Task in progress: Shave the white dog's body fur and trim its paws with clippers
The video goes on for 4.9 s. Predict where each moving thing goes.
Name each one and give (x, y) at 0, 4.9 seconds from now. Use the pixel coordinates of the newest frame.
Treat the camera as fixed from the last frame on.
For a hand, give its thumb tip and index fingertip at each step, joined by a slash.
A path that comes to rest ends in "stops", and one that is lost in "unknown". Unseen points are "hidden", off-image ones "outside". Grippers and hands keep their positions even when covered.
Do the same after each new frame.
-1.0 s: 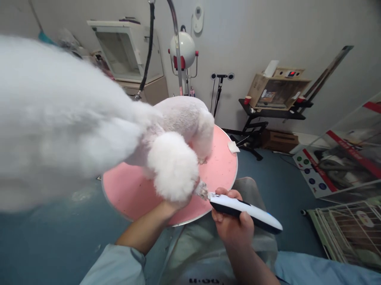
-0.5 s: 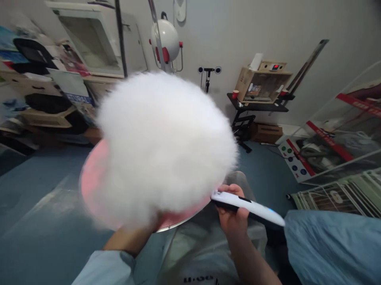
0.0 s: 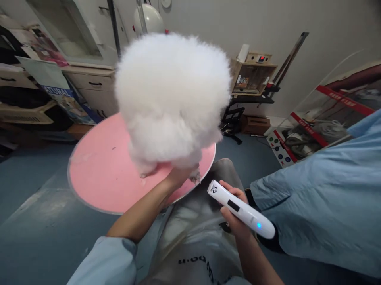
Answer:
right hand: (221, 208)/(228, 194) (227, 217)/(221, 203)

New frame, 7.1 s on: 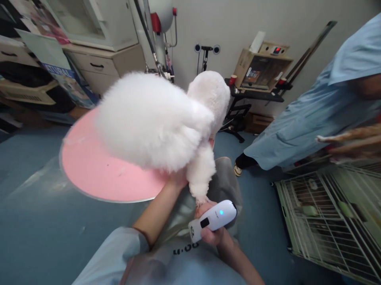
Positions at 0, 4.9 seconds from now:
white and black electric clippers: (213, 219) (207, 173)
fluffy white dog: (173, 125) (130, 120)
left hand: (186, 152)/(192, 150) (167, 133)/(172, 139)
right hand: (200, 233)/(198, 221) (198, 169)/(200, 167)

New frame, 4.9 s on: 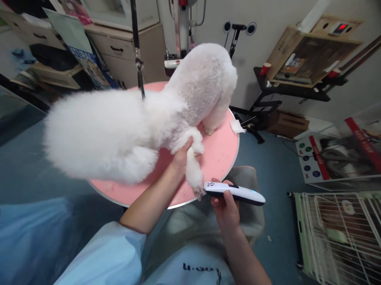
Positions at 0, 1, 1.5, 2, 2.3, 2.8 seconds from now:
white and black electric clippers: (235, 192) (236, 208) (237, 209) (246, 207) (242, 212) (225, 218)
fluffy white dog: (152, 120) (135, 118) (131, 118) (128, 123) (126, 123) (124, 126)
left hand: (191, 137)/(196, 146) (177, 132)/(183, 140) (176, 131)/(182, 141) (177, 132)/(183, 141) (174, 132)/(180, 139) (175, 134)/(180, 137)
right hand: (225, 188)/(224, 182) (224, 203)/(227, 194) (220, 206)/(226, 193) (236, 205)/(235, 193) (225, 212)/(230, 195) (207, 216)/(219, 198)

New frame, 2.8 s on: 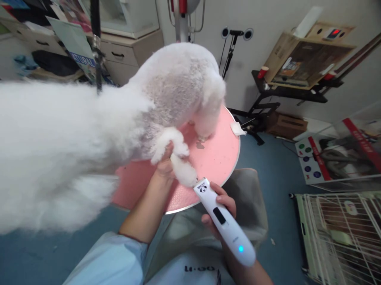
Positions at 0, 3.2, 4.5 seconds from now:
white and black electric clippers: (224, 221) (209, 230) outside
right hand: (206, 219)/(218, 200) (192, 248)/(192, 238) outside/(233, 249)

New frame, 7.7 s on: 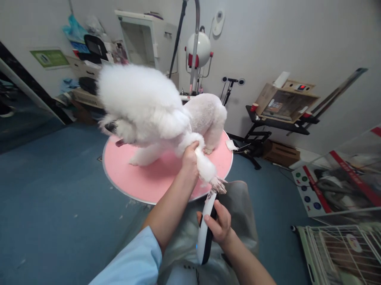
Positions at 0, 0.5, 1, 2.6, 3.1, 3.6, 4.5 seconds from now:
white and black electric clippers: (206, 227) (210, 229) (213, 234) (235, 261) (229, 264) (237, 260) (249, 255)
fluffy white dog: (167, 123) (160, 124) hidden hidden (140, 112) (141, 113) (144, 114)
right hand: (202, 213)/(203, 217) (206, 214)/(207, 222) (210, 218)/(211, 224) (225, 250)/(229, 246) (228, 252)/(219, 247) (225, 255)/(235, 245) (224, 248)/(233, 230)

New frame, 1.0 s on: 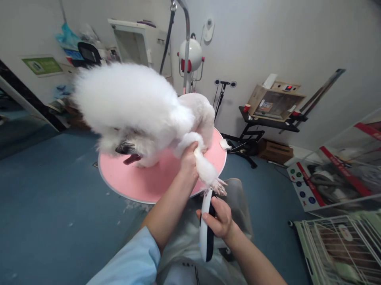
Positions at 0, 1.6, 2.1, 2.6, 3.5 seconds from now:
white and black electric clippers: (207, 226) (225, 246) (220, 250) (227, 245) (237, 241)
right hand: (203, 212)/(204, 217) (216, 238)/(219, 233) (219, 240)/(211, 236) (216, 243)/(224, 231) (215, 236)/(223, 219)

